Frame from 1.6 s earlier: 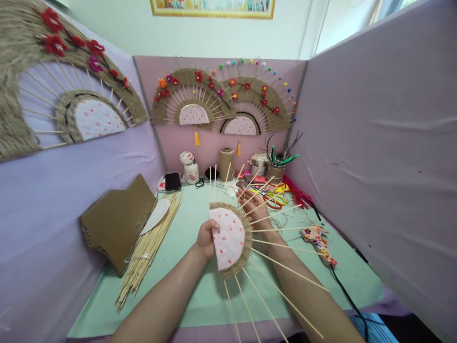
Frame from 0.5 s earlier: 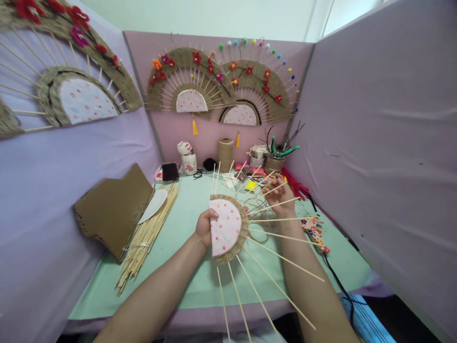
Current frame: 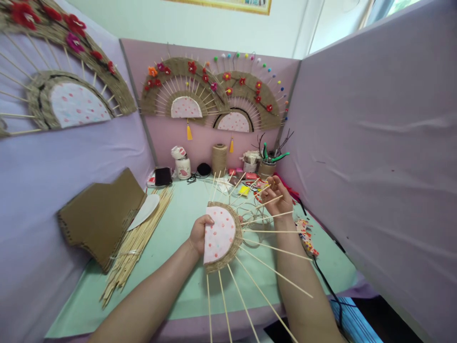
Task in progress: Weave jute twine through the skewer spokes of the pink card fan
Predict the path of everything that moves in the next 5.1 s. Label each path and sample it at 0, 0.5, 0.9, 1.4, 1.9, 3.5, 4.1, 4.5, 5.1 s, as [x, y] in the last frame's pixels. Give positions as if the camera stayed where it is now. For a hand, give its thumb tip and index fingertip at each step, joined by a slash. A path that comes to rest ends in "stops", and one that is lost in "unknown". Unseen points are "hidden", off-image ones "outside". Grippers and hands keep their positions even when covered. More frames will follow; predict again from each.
pink card fan with skewer spokes: [223, 235] [225, 236] [225, 236] [223, 236] [224, 238] [227, 242] [232, 242] stops
loose strand of jute twine: [255, 214] [250, 207] [249, 206] [252, 210] [254, 211] hidden hidden [256, 215] [250, 209]
left hand: [214, 223]/[235, 217] [215, 224]/[233, 216] [213, 227]/[230, 220] [211, 226]/[231, 216] [211, 219]/[230, 216] [218, 224]/[236, 223] [225, 222]/[237, 222] [226, 223]/[239, 222] [227, 227]/[238, 227]
right hand: [278, 182]/[277, 177] [233, 196]/[232, 188] [233, 194]/[234, 184] [231, 195]/[232, 188] [231, 195]/[232, 189] unknown

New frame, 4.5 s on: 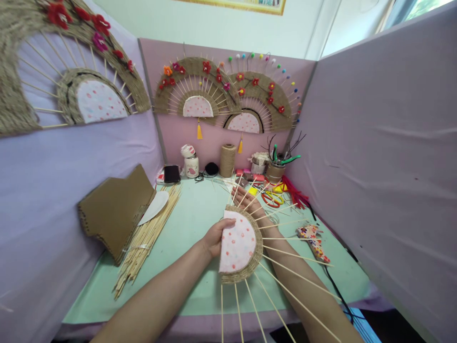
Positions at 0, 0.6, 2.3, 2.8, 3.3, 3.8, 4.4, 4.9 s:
pink card fan with skewer spokes: [241, 244] [242, 245] [237, 236] [232, 236] [235, 243] [237, 246] [235, 244] [221, 226]
loose strand of jute twine: [266, 217] [259, 211] hidden hidden [263, 220] [254, 214] [260, 217] [259, 227]
left hand: [235, 223]/[247, 223] [236, 227]/[247, 228] [232, 217]/[234, 210] [221, 201]/[235, 205] [227, 206]/[228, 205] [231, 211]/[230, 211] [230, 210]/[228, 209] [211, 198]/[209, 194]
right hand: [238, 194]/[240, 186] [250, 183]/[254, 180] unknown

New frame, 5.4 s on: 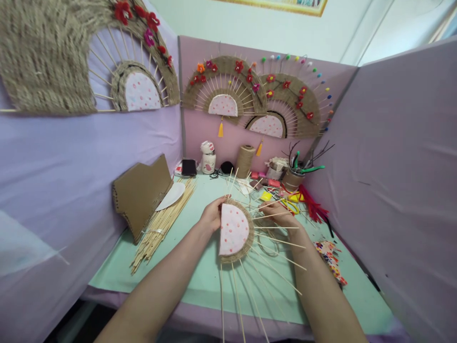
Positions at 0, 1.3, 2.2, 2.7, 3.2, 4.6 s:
pink card fan with skewer spokes: [236, 231] [244, 243] [246, 249] [233, 225] [234, 226] [238, 234]
loose strand of jute twine: hidden [271, 227] [269, 228] [268, 236] [268, 236] [268, 244]
left hand: [229, 199]/[231, 195] [241, 204]/[237, 205] [245, 210]/[242, 212] [222, 189]/[222, 190] [224, 189]/[224, 192] [230, 198]/[230, 201]

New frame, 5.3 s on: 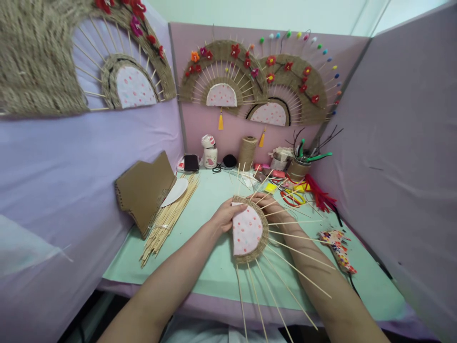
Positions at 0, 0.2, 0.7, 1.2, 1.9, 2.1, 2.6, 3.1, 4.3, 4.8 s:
loose strand of jute twine: [277, 234] [277, 232] [277, 227] [272, 229] [273, 230] [274, 230] [273, 232] hidden [276, 223] [276, 222]
left hand: [250, 206]/[247, 200] [249, 204]/[244, 196] [247, 203]/[247, 197] [234, 190]/[235, 191] [229, 189]/[231, 195] [236, 193]/[238, 197] [243, 203]/[244, 194] [239, 200]/[241, 189] [244, 203]/[246, 195] [241, 201]/[243, 193]
right hand: [250, 200]/[249, 199] [252, 201]/[251, 199] [252, 199]/[252, 198] [250, 208]/[248, 204] [248, 211]/[248, 206] [249, 211]/[249, 207] [252, 205]/[252, 204] unknown

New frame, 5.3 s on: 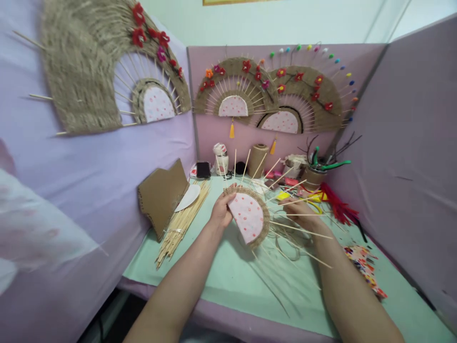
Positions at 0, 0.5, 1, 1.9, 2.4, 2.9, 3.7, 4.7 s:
pink card fan with skewer spokes: [248, 216] [249, 219] [251, 222] [250, 219] [254, 222] [249, 220] [248, 222] [234, 206]
left hand: [237, 193]/[236, 186] [238, 194]/[238, 184] [241, 196]/[241, 185] [240, 196]/[239, 187] [249, 206]/[251, 203] [244, 206]/[248, 200] [244, 208]/[248, 203] [227, 195]/[231, 186]
right hand: [280, 203]/[283, 205] [276, 204]/[270, 197] [280, 199]/[281, 197] [264, 201]/[260, 195] [258, 211]/[256, 205] [265, 203]/[260, 201] [310, 185]/[307, 193] [275, 212]/[277, 214]

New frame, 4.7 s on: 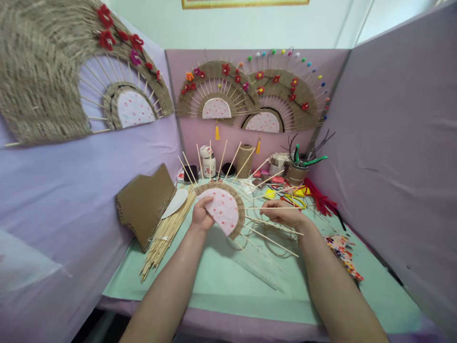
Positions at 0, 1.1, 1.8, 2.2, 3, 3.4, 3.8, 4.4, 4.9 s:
pink card fan with skewer spokes: [222, 209] [228, 214] [225, 211] [227, 212] [223, 207] [223, 207] [226, 209] [231, 204] [222, 198]
loose strand of jute twine: [271, 233] [273, 234] [272, 233] [273, 231] [269, 230] [260, 228] [261, 229] [266, 232] [263, 232]
left hand: [214, 198]/[217, 189] [221, 201]/[223, 185] [220, 199]/[223, 191] [222, 200]/[224, 192] [216, 196]/[217, 190] [214, 196]/[215, 189] [218, 197]/[219, 190] [232, 204]/[233, 199] [224, 198]/[224, 189]
right hand: [262, 211]/[264, 213] [264, 191]/[259, 188] [268, 197]/[276, 202] [287, 185]/[288, 191] [270, 200]/[275, 203] [253, 230]/[252, 231] [253, 212]/[245, 202] [251, 206]/[246, 196] [258, 204]/[253, 204]

